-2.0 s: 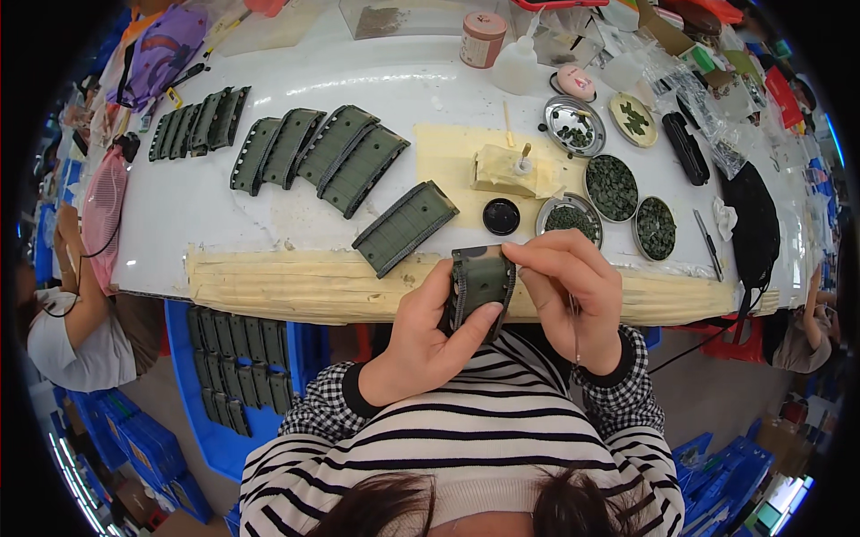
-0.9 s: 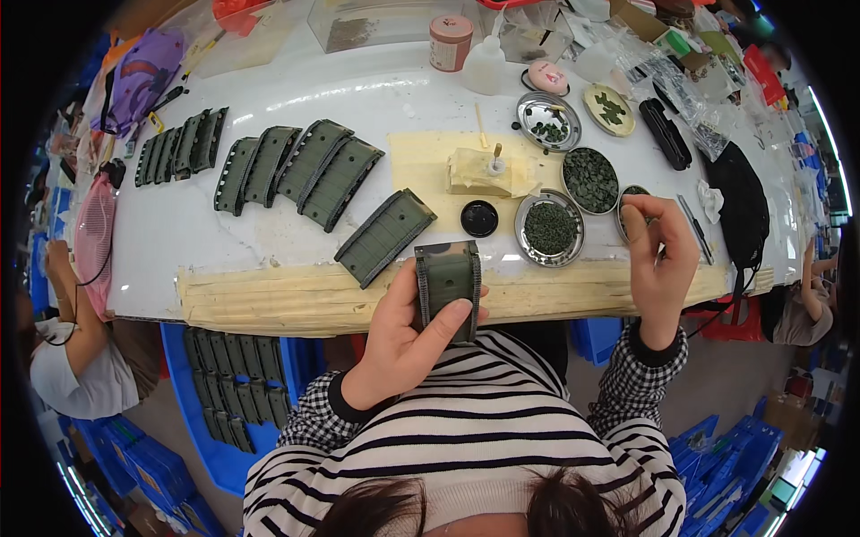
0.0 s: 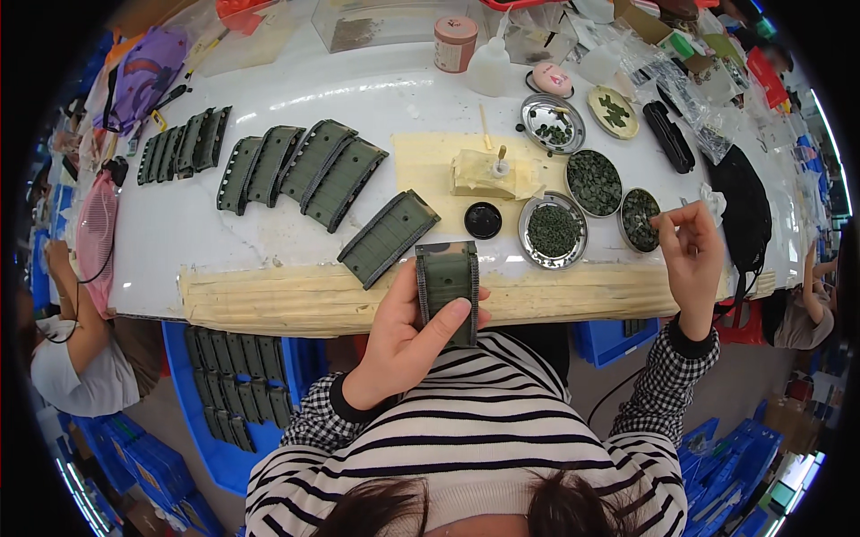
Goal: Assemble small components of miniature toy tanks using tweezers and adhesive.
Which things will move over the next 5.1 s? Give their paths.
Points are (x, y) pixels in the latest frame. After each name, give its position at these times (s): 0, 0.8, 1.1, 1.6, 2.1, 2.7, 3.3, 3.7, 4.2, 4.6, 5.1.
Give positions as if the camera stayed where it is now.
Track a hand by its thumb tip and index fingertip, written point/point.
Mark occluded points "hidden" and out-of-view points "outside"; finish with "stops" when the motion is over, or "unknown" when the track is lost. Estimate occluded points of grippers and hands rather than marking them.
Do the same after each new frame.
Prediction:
green toy tank chassis: (447, 289) (448, 255) (443, 253) (460, 277) (464, 279) (472, 277) (472, 271) (448, 275) (444, 283) (443, 285) (449, 281)
metal tweezers: (685, 239) (516, 368) (516, 363) (519, 339) (512, 341) (534, 345) (562, 301) (577, 314) (534, 346) (528, 358) (581, 336)
left hand: (460, 308)/(456, 256) (448, 284)/(464, 288) (444, 284)/(460, 289) (464, 296)/(433, 219) (458, 295)/(446, 217) (463, 297)/(453, 223) (475, 293)/(458, 217) (455, 295)/(457, 253) (450, 298)/(448, 262) (449, 306)/(440, 267) (451, 298)/(447, 255)
right hand: (658, 222)/(664, 226) (486, 299)/(467, 283) (480, 301)/(472, 278) (494, 280)/(487, 251) (495, 284)/(480, 247) (479, 286)/(478, 255) (498, 280)/(508, 248) (514, 270)/(522, 245) (491, 285)/(487, 253) (493, 293)/(489, 257) (518, 264)/(523, 238)

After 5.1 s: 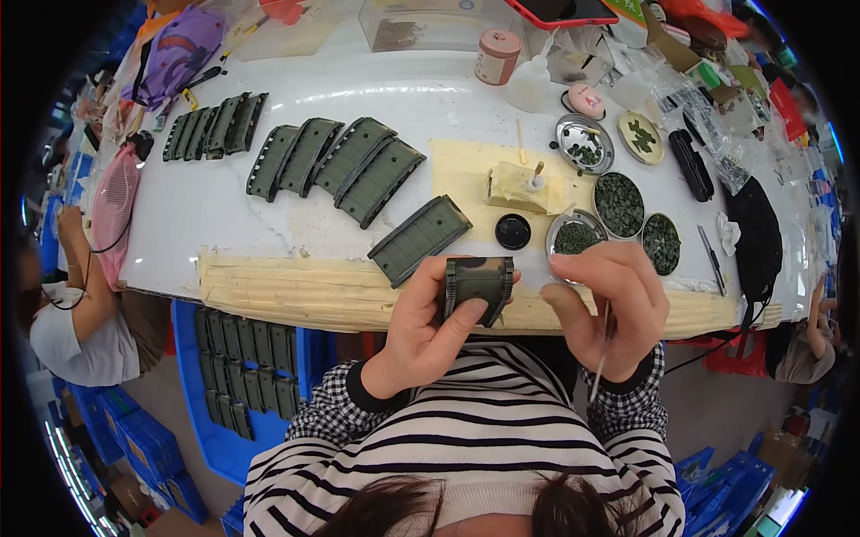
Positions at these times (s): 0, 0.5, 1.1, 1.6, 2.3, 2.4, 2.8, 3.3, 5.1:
green toy tank chassis: (478, 287) (462, 300) (470, 308) (473, 309) (472, 283) (467, 289) (476, 287) (474, 287) (278, 254)
metal tweezers: (602, 349) (567, 204) (619, 276) (617, 274) (567, 221) (606, 232) (605, 283) (604, 279) (683, 284)
thin glue applicator stick: (539, 170) (534, 166) (540, 234) (537, 233) (540, 176) (552, 177) (527, 244) (524, 244) (535, 170)
left hand: (479, 304)/(479, 263) (434, 259)/(482, 237) (449, 263)/(502, 248) (451, 264)/(502, 252) (444, 263)/(468, 213) (460, 281)/(459, 214) (493, 312)/(458, 226) (494, 313)/(460, 228) outside
right hand: (548, 277)/(557, 252) (544, 180)/(546, 163) (552, 230)/(544, 218) (548, 230)/(540, 222) (552, 183)/(556, 172) (567, 184)/(573, 175) (545, 239)/(538, 229) (548, 233)/(536, 227) (655, 231)/(652, 225)

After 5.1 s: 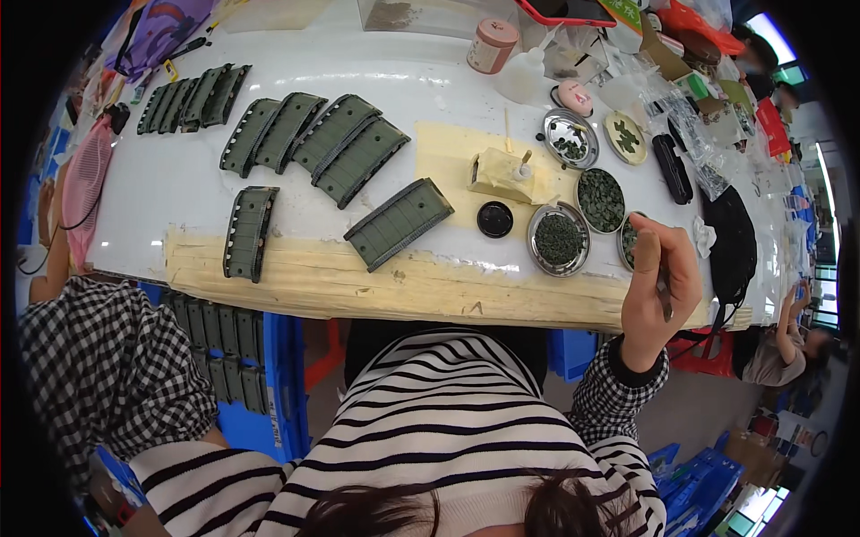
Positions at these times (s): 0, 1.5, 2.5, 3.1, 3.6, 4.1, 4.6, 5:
green toy tank chassis: (399, 223) (399, 223) (461, 305) (427, 257) (444, 264) (493, 286) (486, 288) (485, 289)
metal tweezers: (665, 279) (690, 315) (559, 343) (616, 240) (611, 221) (565, 342) (579, 320) (577, 321)
right hand: (640, 226)/(636, 220) (699, 271)/(655, 230) (481, 356)/(532, 333) (591, 223)/(589, 216) (581, 209)/(577, 207) (510, 321)/(514, 278) (511, 331)/(510, 279) (509, 328)/(507, 279)

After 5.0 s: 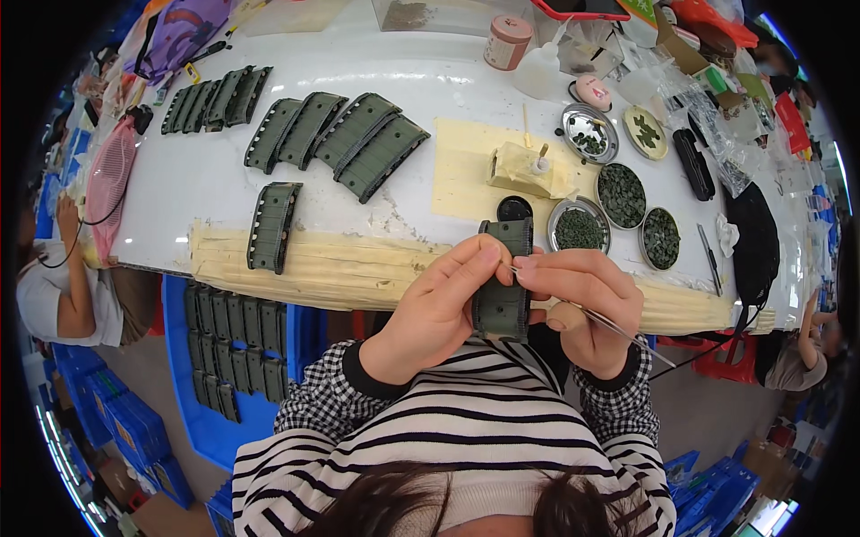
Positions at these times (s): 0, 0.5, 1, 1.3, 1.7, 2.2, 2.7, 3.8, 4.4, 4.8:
green toy tank chassis: (503, 282) (503, 281) (446, 244) (439, 246) (422, 246) (446, 248) (448, 250) stops
metal tweezers: (594, 315) (593, 310) (602, 242) (586, 239) (610, 247) (598, 302) (595, 299) (587, 317) (585, 333) (582, 337)
left hand: (485, 241)/(502, 276) (482, 241)/(501, 276) (447, 241)/(444, 183) (430, 238)/(446, 189) (396, 228)/(420, 189) (438, 234)/(440, 204) (440, 238)/(445, 206) (443, 238)/(445, 209) (448, 238)/(453, 205) (448, 238)/(455, 204)
right hand: (526, 321)/(524, 272) (526, 309)/(523, 268) (564, 221)/(550, 218) (542, 221)/(537, 216) (570, 223)/(554, 219) (555, 285)/(530, 270) (548, 287)/(529, 265) (524, 306)/(518, 281) (520, 331)/(522, 286) (517, 337)/(521, 289)

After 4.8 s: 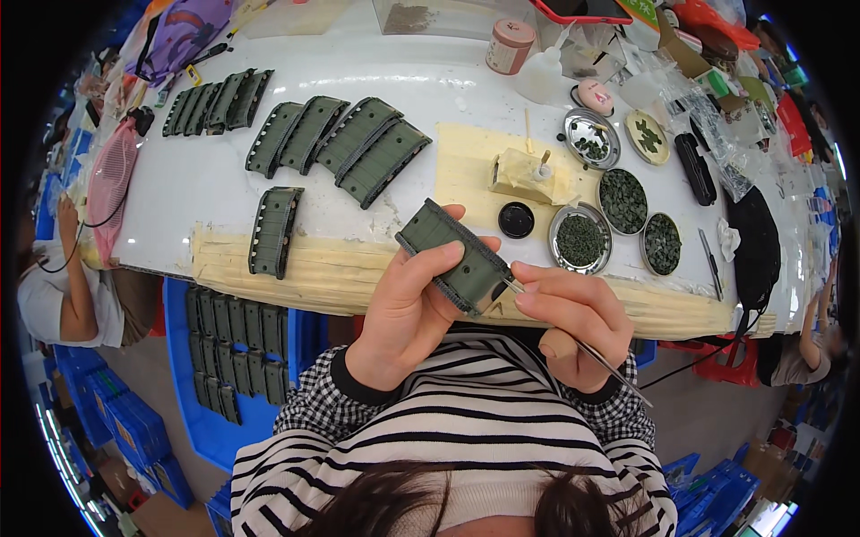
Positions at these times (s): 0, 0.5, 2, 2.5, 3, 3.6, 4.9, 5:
green toy tank chassis: (454, 258) (453, 258) (447, 263) (440, 254) (461, 250) (478, 261) (508, 290) (507, 290)
metal tweezers: (583, 345) (583, 344) (581, 344) (656, 262) (627, 233) (625, 230) (595, 310) (594, 310)
left hand: (450, 244)/(457, 210) (450, 245)/(455, 212) (443, 254)/(448, 211) (434, 249)/(447, 205) (468, 251)/(450, 187) (464, 241)/(481, 249) (491, 245)/(503, 278) (492, 245)/(504, 278)
right hand: (518, 344)/(522, 297) (519, 342)/(521, 297) (522, 328)/(520, 303) (629, 237)/(614, 231) (595, 216)/(589, 213) (593, 213)/(588, 210) (530, 313)/(521, 279) (529, 311)/(522, 280)

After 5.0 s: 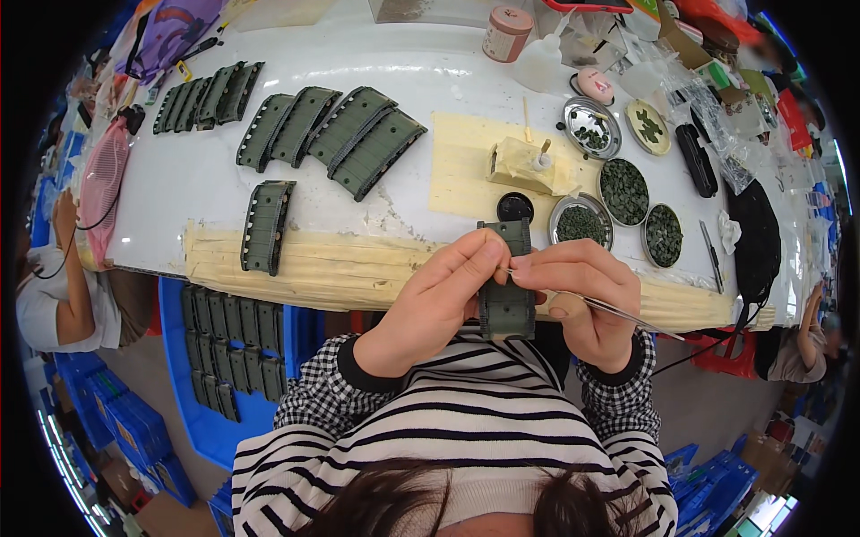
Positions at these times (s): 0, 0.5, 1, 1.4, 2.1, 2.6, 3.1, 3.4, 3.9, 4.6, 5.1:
green toy tank chassis: (507, 283) (484, 257) (441, 241) (428, 226) (448, 231) (446, 232) (451, 233) (453, 234) (439, 210) (460, 187) (467, 209)
metal tweezers: (597, 305) (629, 256) (586, 234) (616, 317) (579, 314) (574, 316) (566, 344) (567, 346) (619, 327) (610, 334) (594, 338)
left hand: (490, 237)/(503, 271) (486, 258)/(459, 180) (439, 246)/(443, 182) (431, 223)/(424, 176) (441, 220)/(442, 185) (442, 221)/(439, 186) (445, 224)/(443, 185) (447, 226)/(445, 186) (396, 199)/(434, 164) (402, 177)/(474, 185) (402, 189)/(462, 186)
right hand: (529, 305)/(522, 273) (582, 239)/(557, 236) (543, 214)/(536, 212) (559, 293)/(540, 276) (533, 299)/(513, 281) (518, 300)/(507, 281) (501, 338)/(501, 297) (500, 346)/(501, 297) (625, 356)/(582, 279) (586, 326)/(567, 270) (527, 327)/(544, 266)

